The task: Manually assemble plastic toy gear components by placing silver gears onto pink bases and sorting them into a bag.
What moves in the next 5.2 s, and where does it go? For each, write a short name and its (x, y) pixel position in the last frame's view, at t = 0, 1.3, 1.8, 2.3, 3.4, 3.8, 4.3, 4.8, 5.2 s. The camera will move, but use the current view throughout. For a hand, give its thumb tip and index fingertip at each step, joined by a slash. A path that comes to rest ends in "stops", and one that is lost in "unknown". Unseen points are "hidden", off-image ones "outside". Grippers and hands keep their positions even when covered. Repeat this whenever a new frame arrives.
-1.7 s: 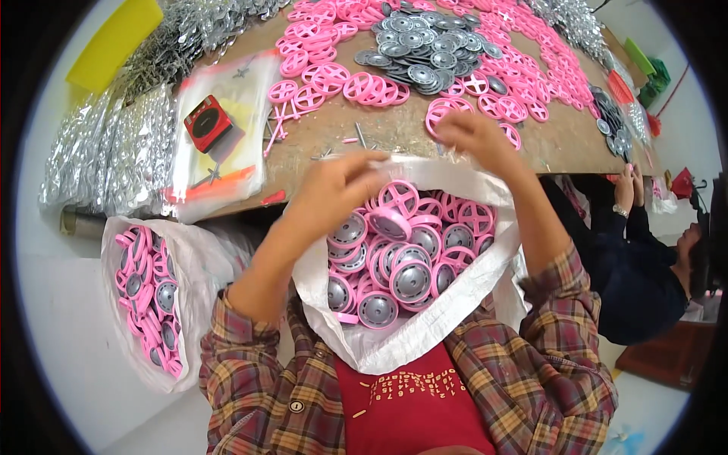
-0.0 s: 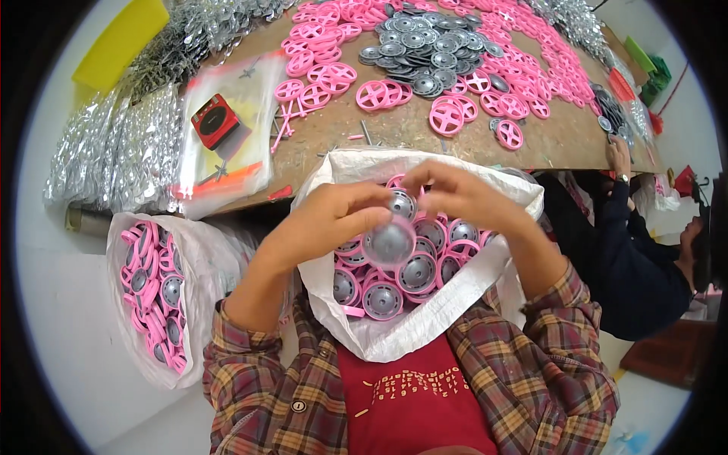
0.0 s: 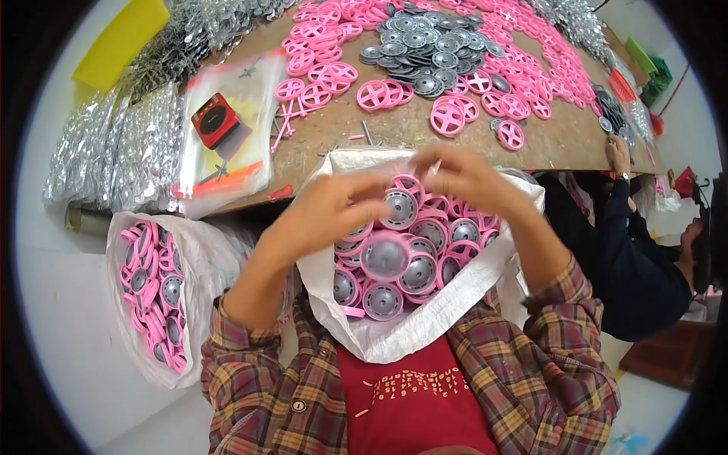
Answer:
pink spoked base: (373, 96) (395, 149) (366, 262) hidden hidden hidden hidden hidden hidden
silver gear disc: hidden (397, 150) (365, 263) hidden hidden hidden hidden hidden hidden
pink spoked base: (389, 93) (389, 93) (389, 93) (388, 97) (373, 251) stops
silver gear disc: hidden (425, 88) (425, 88) (422, 87) (372, 251) stops
silver gear disc: hidden hidden hidden hidden (424, 89) (419, 88) (450, 74) (473, 107) (452, 131)
silver gear disc: hidden hidden hidden hidden (394, 86) (390, 84) (377, 90) (365, 109) (365, 109)
left hand: (374, 183)/(379, 174) (379, 142)/(384, 133) (381, 163)/(382, 152) (385, 107)/(372, 84) (388, 198)/(394, 181) (385, 95)/(388, 84) (362, 88)/(360, 92) (443, 131)/(451, 104) (448, 125)/(448, 117)
right hand: (422, 175)/(413, 162) (414, 135)/(407, 134) (433, 111)/(432, 104) (436, 88)/(434, 87) (431, 166)/(422, 160) (418, 99)/(423, 81) (462, 73)/(462, 72) (490, 109)/(490, 104) (471, 132)/(471, 112)

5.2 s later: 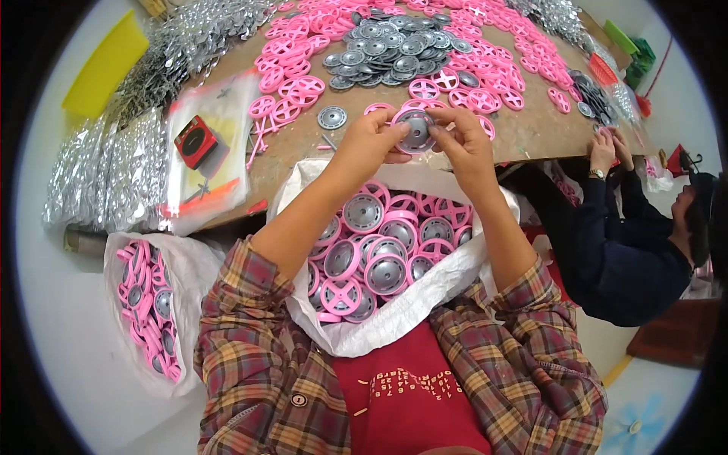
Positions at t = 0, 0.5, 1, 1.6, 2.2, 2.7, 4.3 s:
silver gear disc: (415, 131) (396, 221) (414, 230) stops
pink spoked base: (413, 129) (396, 217) (413, 230) stops
pink spoked base: (309, 88) (309, 88) (309, 88) (305, 86) (352, 111) (369, 159) (391, 291)
silver gear disc: hidden hidden hidden (403, 73) (383, 108) (374, 158) (391, 293)
pink spoked base: hidden hidden hidden hidden (298, 98) (298, 98) (333, 112)
left hand: (408, 125)/(411, 117) (388, 206)/(397, 195) (337, 133)/(336, 119) (311, 94)/(312, 84) (349, 133)/(354, 122) (358, 154)/(361, 139) (325, 105)/(331, 101)
right hand: (433, 130)/(432, 109) (418, 197)/(409, 189) (406, 88)/(406, 75) (415, 76)/(404, 66) (397, 92)/(392, 98) (391, 146)/(390, 137) (356, 100)/(351, 87)

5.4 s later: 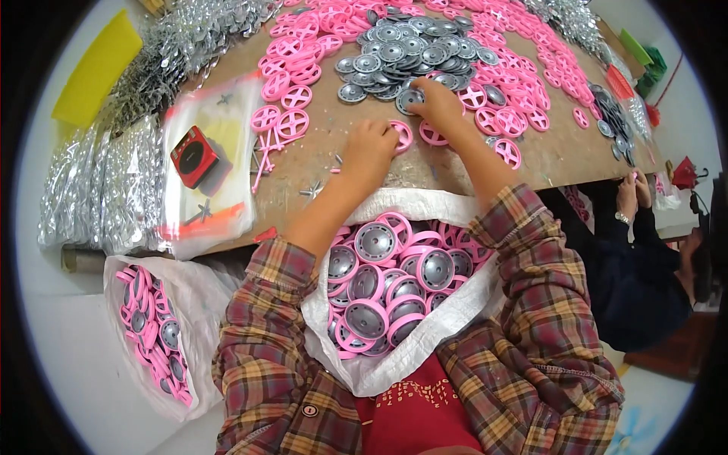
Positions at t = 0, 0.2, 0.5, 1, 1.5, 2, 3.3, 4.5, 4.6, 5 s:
pink spoked base: (396, 136) (377, 117) (398, 151) (416, 300) hidden hidden hidden hidden hidden hidden
silver gear disc: (411, 101) (409, 92) (401, 152) (416, 302) hidden hidden hidden hidden hidden hidden
silver gear disc: hidden hidden hidden (447, 87) (434, 82) (454, 122) hidden hidden hidden hidden
pink spoked base: hidden hidden hidden hidden hidden hidden hidden (373, 191) (368, 192) (372, 218)
silver gear disc: hidden hidden hidden hidden hidden hidden hidden (420, 102) (418, 104) (374, 216)
left hand: (392, 147)/(390, 140) (377, 120)/(375, 123) (385, 143)/(391, 137) (414, 236)/(417, 222) (428, 145)/(433, 134) (427, 143)/(424, 115) (389, 234)/(395, 220) (357, 193)/(366, 180) (353, 193)/(363, 180) (357, 216)/(374, 200)
right hand: (413, 103)/(417, 82) (416, 95)/(416, 81) (417, 144)/(408, 126) (446, 147)/(441, 144) (450, 89)/(439, 82) (460, 108)/(454, 114) (417, 121)/(423, 116) (417, 110)/(423, 100) (421, 106)/(424, 98) (412, 222)/(387, 219)

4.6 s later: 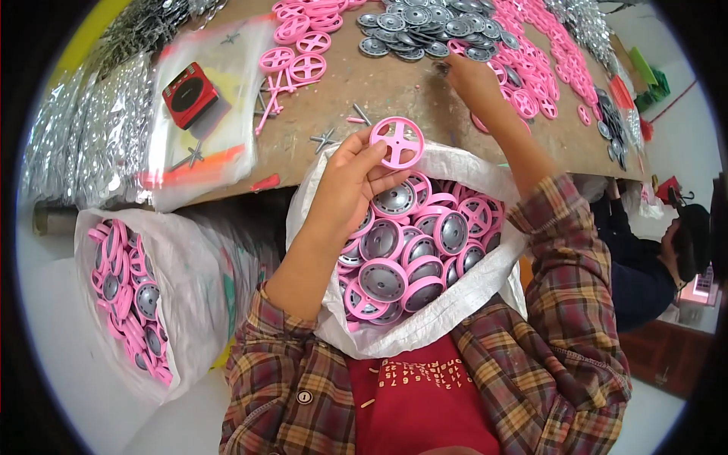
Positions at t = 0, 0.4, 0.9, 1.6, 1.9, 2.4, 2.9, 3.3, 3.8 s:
white woven sack of wheels: (409, 250) (409, 250) (409, 250) (438, 271) (429, 272) (418, 268) (426, 291) (414, 293) (406, 267)
pink spoked base: (396, 143) (407, 168) (443, 209) hidden hidden hidden hidden hidden hidden
silver gear disc: (442, 69) (410, 167) (445, 212) hidden hidden hidden hidden hidden hidden
left hand: (381, 142)/(390, 131) (391, 165)/(407, 151) (437, 221)/(440, 187) (357, 200)/(355, 184) (311, 169)/(303, 143) (328, 284)/(327, 270) (295, 339)/(299, 293) (246, 304)/(262, 264) (275, 185)/(281, 162)
right hand: (446, 72)/(449, 65) (450, 178)/(430, 171) (465, 201)/(452, 183) (514, 325)/(511, 317) (514, 320)/(511, 314) (457, 345)/(449, 332) (501, 333)/(496, 326) (554, 278)/(545, 259) (531, 193)/(532, 182)

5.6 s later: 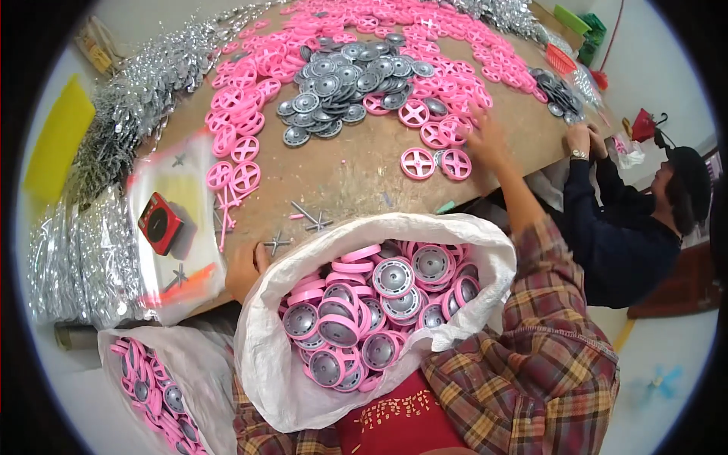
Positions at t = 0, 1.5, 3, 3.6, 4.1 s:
white woven sack of wheels: (370, 316) (370, 316) (394, 304) (392, 309) (386, 316)
pink spoked base: (417, 164) (417, 164) (322, 195) (323, 196) (300, 176)
left hand: (265, 246)/(260, 240) (268, 249)/(263, 242) (326, 214)/(324, 206) (324, 217)/(323, 210) (310, 208)/(302, 197)
right hand: (463, 130)/(475, 108) (358, 128)/(359, 107) (382, 307)/(376, 298) (383, 308)/(376, 298) (411, 235)/(406, 225)

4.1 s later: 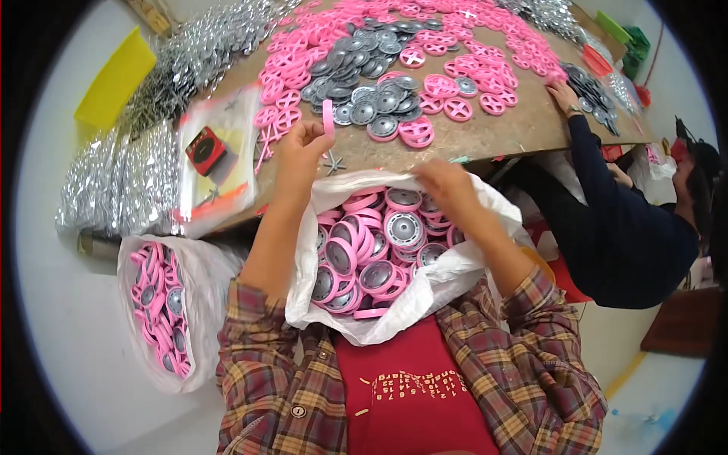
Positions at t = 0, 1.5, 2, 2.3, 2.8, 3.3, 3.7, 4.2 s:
pink spoked base: (329, 121) (389, 186) (429, 221) (387, 222) hidden hidden hidden hidden
silver gear disc: hidden (393, 193) (454, 231) (389, 223) hidden hidden hidden hidden
pink spoked base: hidden hidden hidden (383, 128) (383, 128) (382, 127) (380, 126) (367, 147)
silver gear disc: hidden hidden hidden hidden hidden (386, 110) (407, 96) (371, 149)
left hand: (332, 141)/(327, 133) (374, 193)/(378, 174) (438, 236)/(443, 199) (381, 235)/(387, 196) (369, 275)/(372, 256) (362, 141)/(365, 133) (384, 137)/(386, 133) (356, 145)/(363, 137)
right hand: (419, 181)/(416, 171) (412, 184)/(403, 169) (497, 232)/(498, 209) unknown

